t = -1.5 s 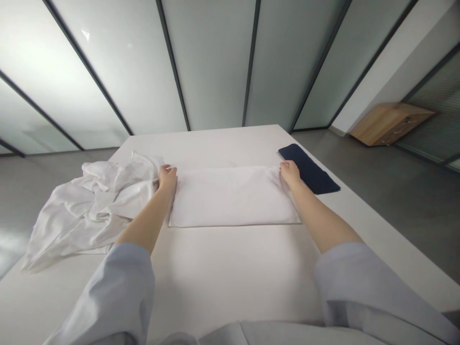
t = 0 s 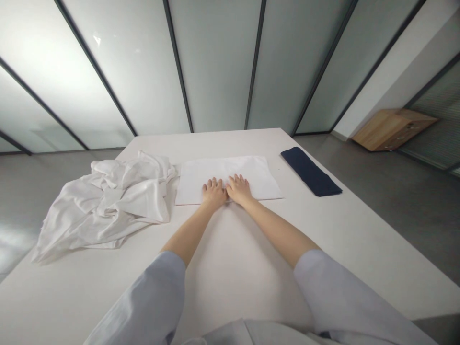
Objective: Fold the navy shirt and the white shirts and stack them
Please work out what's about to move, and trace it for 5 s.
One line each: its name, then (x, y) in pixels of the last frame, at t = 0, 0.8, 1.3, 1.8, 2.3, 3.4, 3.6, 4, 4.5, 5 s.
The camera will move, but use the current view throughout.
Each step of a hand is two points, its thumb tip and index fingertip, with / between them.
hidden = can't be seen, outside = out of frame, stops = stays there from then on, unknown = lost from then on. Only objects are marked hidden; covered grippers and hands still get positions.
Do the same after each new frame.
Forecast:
white shirt: (227, 176) (225, 187) (226, 190) (227, 192) (228, 188) (229, 193) stops
left hand: (225, 189)/(220, 179) (200, 200)/(192, 189) (227, 179)/(224, 172) (199, 178)/(189, 172) (215, 187)/(208, 176) (209, 187)/(202, 184) (209, 188)/(207, 185) (210, 183)/(197, 171) (209, 188)/(208, 178) (208, 191)/(211, 186)
right hand: (227, 184)/(230, 178) (256, 196)/(260, 187) (228, 177)/(230, 172) (256, 173)/(263, 165) (219, 216)/(216, 203) (258, 181)/(257, 183) (254, 182)/(255, 182) (249, 182)/(250, 175) (253, 186)/(248, 178) (255, 185)/(248, 179)

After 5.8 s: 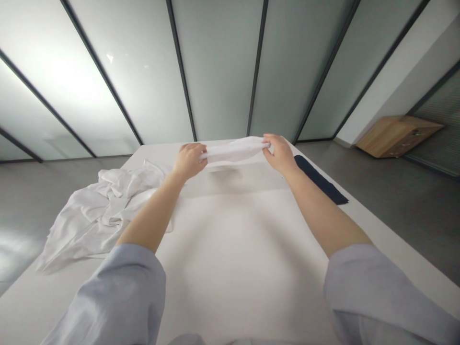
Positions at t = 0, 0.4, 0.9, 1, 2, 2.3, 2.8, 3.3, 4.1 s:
white shirt: (234, 150) (227, 189) (227, 193) (228, 194) (230, 194) (228, 194) (228, 197) (231, 197) (222, 198)
left hand: (205, 160)/(207, 152) (203, 211)/(210, 200) (203, 209)/(208, 200) (202, 210)/(208, 200) (202, 206)/(209, 199) (204, 198)/(203, 201) (202, 196)/(199, 203) (226, 192)/(225, 187) (193, 189)/(192, 185)
right hand: (263, 151)/(258, 143) (256, 206)/(248, 200) (255, 207)/(251, 199) (255, 210)/(249, 198) (254, 208)/(249, 200) (256, 194)/(257, 201) (255, 195)/(257, 203) (237, 189)/(235, 180) (242, 193)/(246, 192)

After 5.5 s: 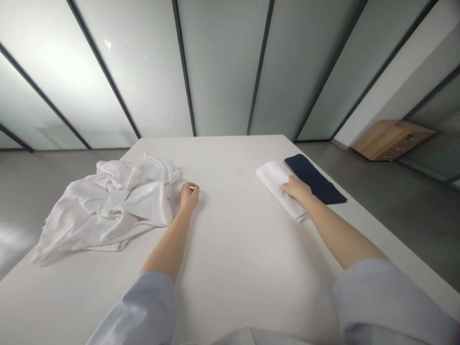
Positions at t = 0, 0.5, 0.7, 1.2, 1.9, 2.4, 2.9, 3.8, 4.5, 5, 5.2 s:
white shirt: (282, 188) (313, 173) (317, 172) (316, 173) (319, 176) stops
right hand: (284, 184)/(287, 182) (319, 160)/(323, 165) (319, 160)/(327, 162) (317, 174)/(329, 173) (250, 194)/(250, 187) (251, 195)/(249, 190) stops

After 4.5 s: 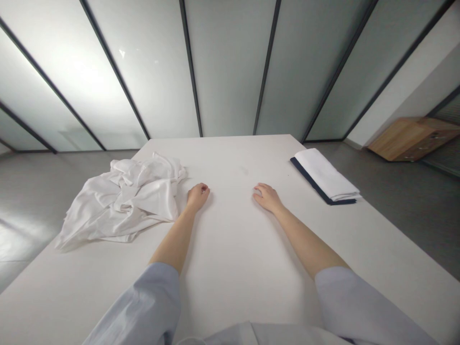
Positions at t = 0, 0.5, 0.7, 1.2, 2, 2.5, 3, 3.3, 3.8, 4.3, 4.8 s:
white shirt: (124, 199) (124, 199) (124, 199) (124, 199) (125, 197) (193, 174) (225, 200) (236, 202) (242, 202) (239, 198) (247, 215)
left hand: (208, 190)/(208, 190) (208, 190)/(208, 190) (208, 190)/(208, 189) (211, 194)/(211, 191) (153, 177)/(157, 178) (237, 152)/(234, 144) (232, 197)/(225, 187) (243, 203)/(236, 188) (244, 202)/(235, 185) (237, 193)/(245, 192) (235, 219)/(235, 208)
right hand: (255, 194)/(253, 189) (255, 194)/(253, 190) (255, 194)/(253, 190) (255, 193)/(253, 190) (254, 193)/(253, 190) (256, 192)/(256, 190) (289, 179)/(286, 179) (289, 171)/(287, 172) (261, 198)/(267, 192) (233, 225)/(229, 222) (255, 195)/(252, 186)

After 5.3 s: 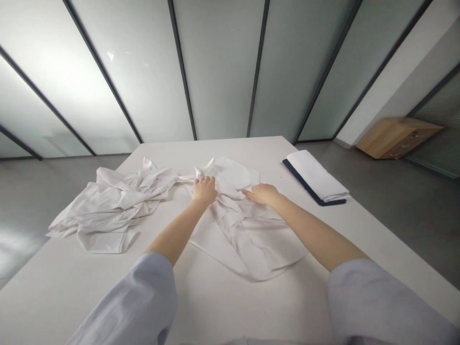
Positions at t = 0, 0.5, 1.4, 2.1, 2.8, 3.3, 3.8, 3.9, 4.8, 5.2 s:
white shirt: (239, 213) (234, 208) (231, 206) (231, 207) (231, 207) (224, 206) stops
left hand: (211, 189)/(212, 183) (227, 197)/(216, 185) (215, 200)/(212, 192) (213, 201)/(209, 193) (226, 204)/(230, 195) (155, 173)/(150, 168) (171, 177)/(172, 179) (197, 191)/(195, 194) (182, 230)/(180, 235) (202, 198)/(201, 188)

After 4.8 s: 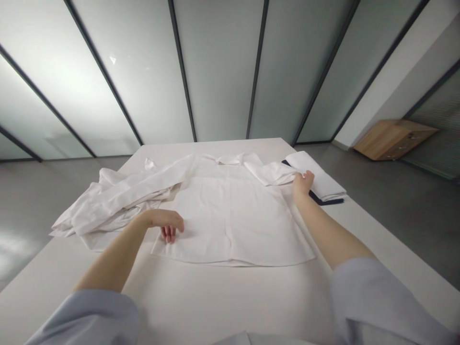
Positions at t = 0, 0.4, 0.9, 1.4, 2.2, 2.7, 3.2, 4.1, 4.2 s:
white shirt: (229, 207) (227, 206) (228, 218) (229, 226) (230, 236) (228, 229) (228, 226) (229, 215) (229, 214)
left hand: (183, 229)/(182, 234) (203, 198)/(202, 189) (202, 210)/(197, 201) (214, 194)/(206, 185) (214, 182)/(216, 176) (219, 186)/(216, 176) (228, 201)/(218, 190) (226, 191)/(218, 181) (226, 190)/(219, 181)
right hand: (297, 172)/(300, 167) (245, 196)/(247, 189) (245, 205)/(249, 196) (239, 197)/(242, 188) (239, 181)/(238, 178) (238, 183)/(235, 174) (238, 199)/(238, 190) (278, 174)/(278, 176) (283, 164)/(281, 167)

